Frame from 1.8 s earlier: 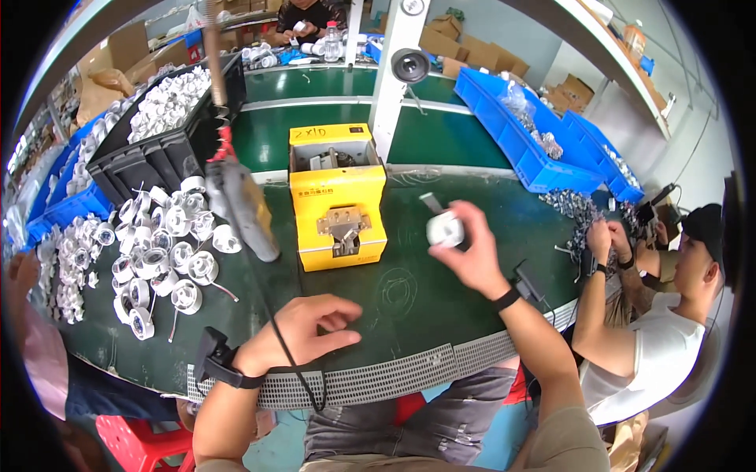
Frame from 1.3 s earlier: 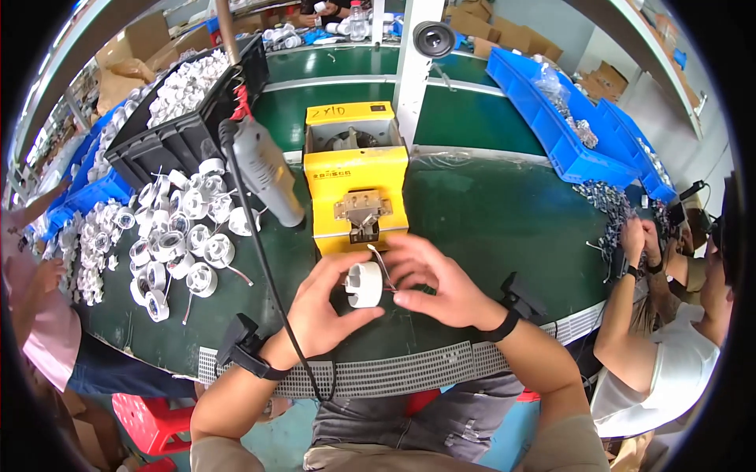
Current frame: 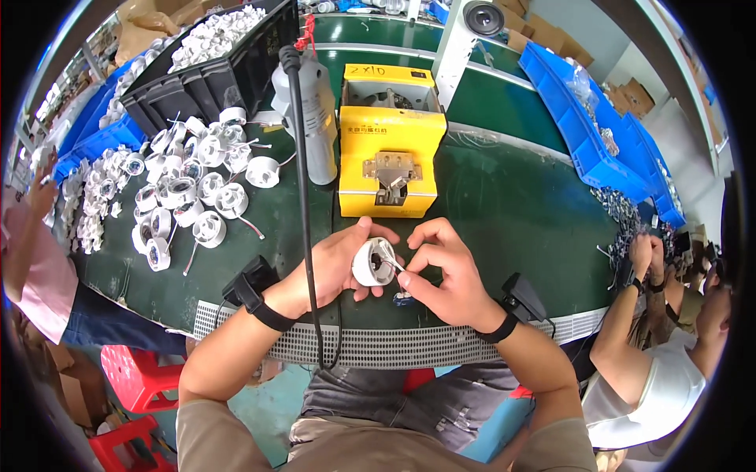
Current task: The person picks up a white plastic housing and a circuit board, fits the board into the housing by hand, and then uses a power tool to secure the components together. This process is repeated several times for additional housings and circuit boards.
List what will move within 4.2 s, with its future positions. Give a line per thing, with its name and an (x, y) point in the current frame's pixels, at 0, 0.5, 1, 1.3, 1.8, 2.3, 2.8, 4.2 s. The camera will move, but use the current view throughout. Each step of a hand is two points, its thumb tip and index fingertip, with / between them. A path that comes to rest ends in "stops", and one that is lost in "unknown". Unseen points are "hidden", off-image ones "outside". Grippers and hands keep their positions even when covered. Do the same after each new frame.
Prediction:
white round plastic housing: (374, 262) (376, 263) (370, 240) (379, 248) (382, 258) (389, 258) (391, 263) (383, 244)
small circuit board with wire: (403, 299) (398, 304) (421, 258) (413, 252) (386, 259) (394, 257) (390, 262) (385, 247)
grey electric screwdriver: (308, 116) (308, 116) (308, 116) (308, 116) (308, 116) (308, 116) (308, 116) (480, 85)
left hand: (365, 217)/(397, 244) (367, 215)/(400, 245) (361, 217)/(385, 211) (367, 224)/(386, 205) (378, 239)/(401, 223) (386, 253)/(396, 211) (389, 271)/(398, 233) (383, 243)/(391, 222)
right hand: (403, 283)/(414, 280) (397, 285)/(408, 283) (404, 259)/(407, 235) (402, 261)/(405, 247) (395, 263)/(400, 254) (395, 264)/(407, 233) (404, 260)/(412, 245) (476, 84)/(448, 64)

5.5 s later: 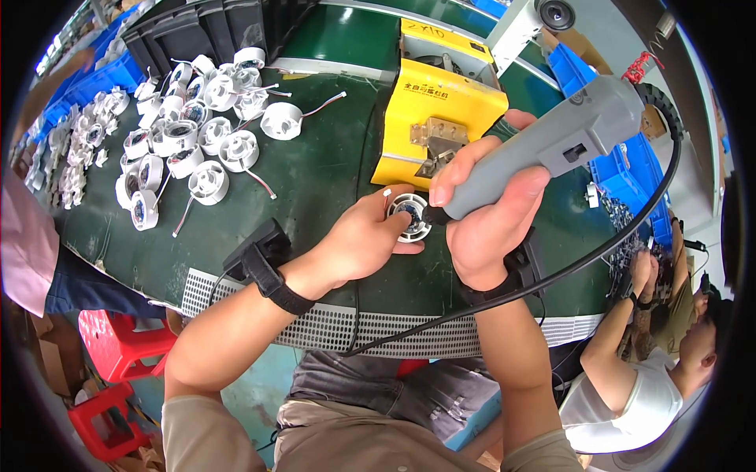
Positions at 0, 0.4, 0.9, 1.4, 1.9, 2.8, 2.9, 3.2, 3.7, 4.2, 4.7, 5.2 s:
grey electric screwdriver: (543, 144) (543, 148) (541, 146) (540, 143) (519, 136) (383, 67) stops
white round plastic housing: hidden hidden hidden hidden hidden (537, 169) (523, 167) (409, 211) (353, 221) (352, 217) (387, 223) (394, 217)
small circuit board with wire: hidden hidden hidden hidden hidden hidden hidden hidden hidden (425, 244) (439, 240) (452, 236)
left hand: (411, 212)/(424, 200) (411, 211)/(424, 200) (411, 211)/(419, 198) (414, 212)/(423, 199) (406, 209)/(415, 198) (356, 255)/(383, 226) (363, 256)/(386, 208) (401, 236)/(403, 155) (345, 248)/(364, 168) (343, 238)/(364, 172) (390, 254)/(391, 182) (379, 180)/(415, 190)

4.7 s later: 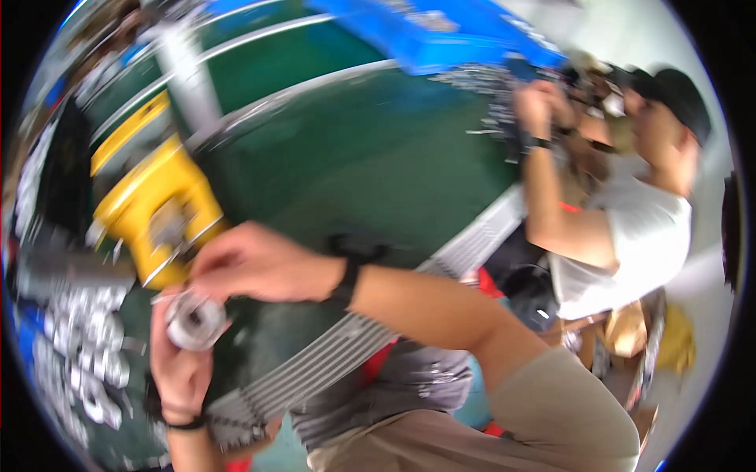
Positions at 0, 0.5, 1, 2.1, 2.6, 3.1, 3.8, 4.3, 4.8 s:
grey electric screwdriver: (73, 274) (73, 274) (73, 274) (73, 274) (73, 274) (68, 249) (118, 131) (124, 132) (146, 202)
white round plastic housing: (195, 321) (204, 305) (215, 303) (204, 300) (226, 293) (238, 299) (242, 285) (240, 281) (236, 280)
small circuit board with wire: (234, 303) (239, 292) (226, 281) (204, 302) (221, 296) (236, 303) (237, 289) (235, 285) (232, 284)
left hand: (205, 348)/(182, 281) (164, 296)/(202, 270) (178, 291)/(202, 271) (175, 313)/(184, 258) (219, 296)/(211, 260) (220, 292)/(230, 276) (225, 289)/(225, 259) (222, 287)/(226, 264) (218, 283)/(226, 261)
right hand: (203, 294)/(203, 288) (222, 303)/(230, 294) (222, 296)/(217, 283) (216, 303)/(205, 285) (221, 280)/(214, 267) (104, 291)/(86, 222) (114, 136)/(130, 94) (111, 157)/(125, 122) (135, 237)/(145, 177)

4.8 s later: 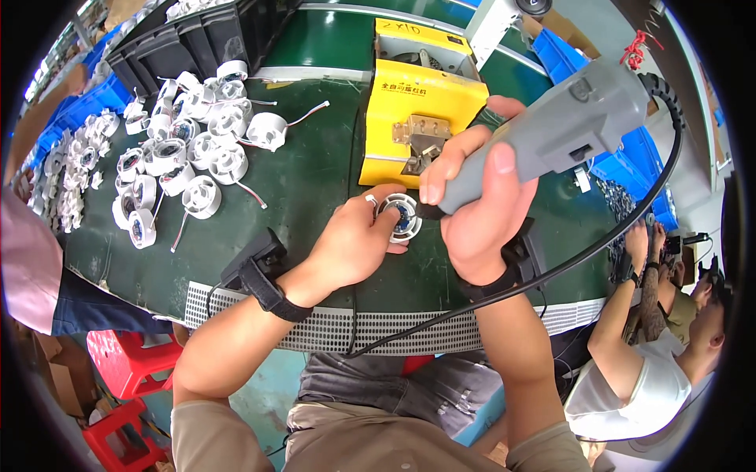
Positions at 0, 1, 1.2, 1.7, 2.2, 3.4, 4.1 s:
grey electric screwdriver: (543, 136) (486, 144) (342, 65) stops
white round plastic housing: (399, 218) (313, 179) (263, 130) stops
small circuit board with wire: (402, 219) (317, 181) (262, 126) stops
white round plastic housing: (582, 179) (582, 179) (582, 179) (547, 171) (423, 238) (400, 239) (401, 225)
small circuit board with wire: hidden hidden hidden (557, 161) (441, 198) (446, 252) (459, 241)
left hand: (396, 210)/(405, 198) (321, 184)/(323, 152) (243, 154)/(208, 92) (356, 223)/(352, 217) (409, 238)/(420, 205) (382, 190)/(413, 218) (385, 192)/(408, 196)
right hand: (504, 139)/(485, 98) (516, 201)/(473, 126) (542, 151)/(555, 144) (546, 189)/(559, 177) (424, 261)/(451, 219) (422, 253)/(428, 251) (440, 237)/(438, 224)

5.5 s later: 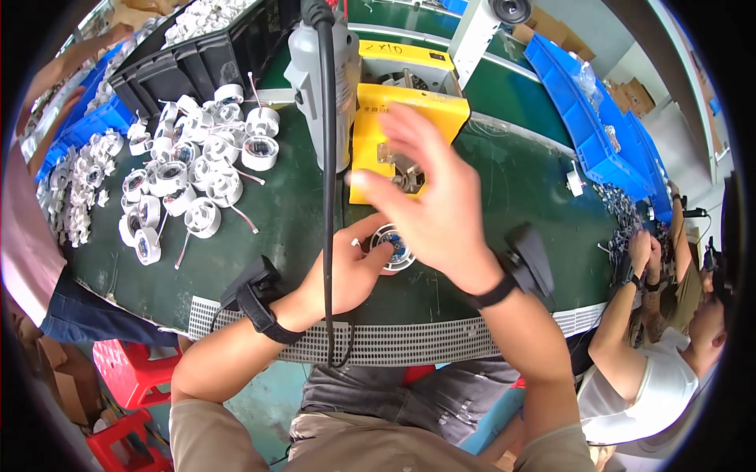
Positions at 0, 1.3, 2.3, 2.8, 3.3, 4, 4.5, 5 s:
grey electric screwdriver: (325, 94) (517, 88) (501, 158) (496, 159) (490, 156) (487, 148) (325, 97) (325, 97)
white round plastic housing: (392, 248) (384, 237) (382, 235) (383, 235) (383, 235) (333, 209) hidden hidden
small circuit board with wire: (395, 248) (392, 239) (390, 235) (391, 236) (392, 236) (328, 212) hidden hidden
white round plastic housing: (574, 182) (574, 182) (574, 182) (574, 182) (574, 182) (574, 182) (552, 180) (430, 240)
left hand: (392, 247)/(401, 223) (382, 233)/(385, 213) (382, 229)/(388, 216) (385, 227)/(389, 216) (385, 228)/(388, 217) (320, 205)/(322, 188) (280, 188)/(272, 149) (416, 280)/(425, 221)
right hand: (365, 178)/(393, 117) (486, 83)/(477, 65) (457, 175)/(452, 133) (443, 186)/(442, 143) (450, 178)/(444, 138) (435, 212)/(442, 138) (542, 176)/(560, 171) (438, 239)/(437, 209)

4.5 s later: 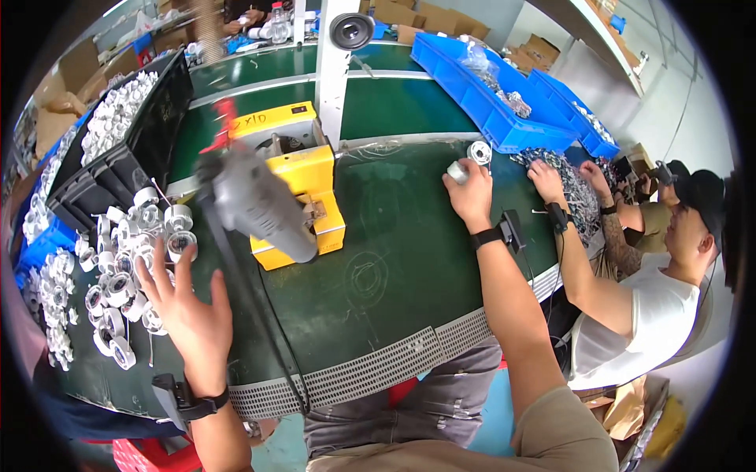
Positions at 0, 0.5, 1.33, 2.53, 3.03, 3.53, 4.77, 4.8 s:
grey electric screwdriver: (260, 203) (260, 203) (260, 203) (260, 203) (260, 203) (260, 203) (383, 117) (390, 112)
white round plastic housing: (457, 172) (330, 286) (290, 296) (300, 297) (298, 295) (302, 299) (300, 286) (301, 285)
small circuit board with wire: hidden (315, 244) (323, 330) (345, 293) (321, 297) (314, 299) (304, 285) (305, 285)
left hand: (205, 278)/(185, 248) (343, 320)/(322, 271) (276, 281)/(288, 266) (286, 276)/(304, 264) (290, 288)/(284, 243) (293, 298)/(299, 246) (299, 281)/(301, 264) (299, 280)/(302, 263)
right hand: (448, 171)/(465, 159) (344, 280)/(335, 254) (324, 290)/(310, 291) (319, 292)/(321, 284) (328, 305)/(321, 290) (324, 304)/(326, 285) (276, 175)/(291, 117) (289, 162)/(302, 111)

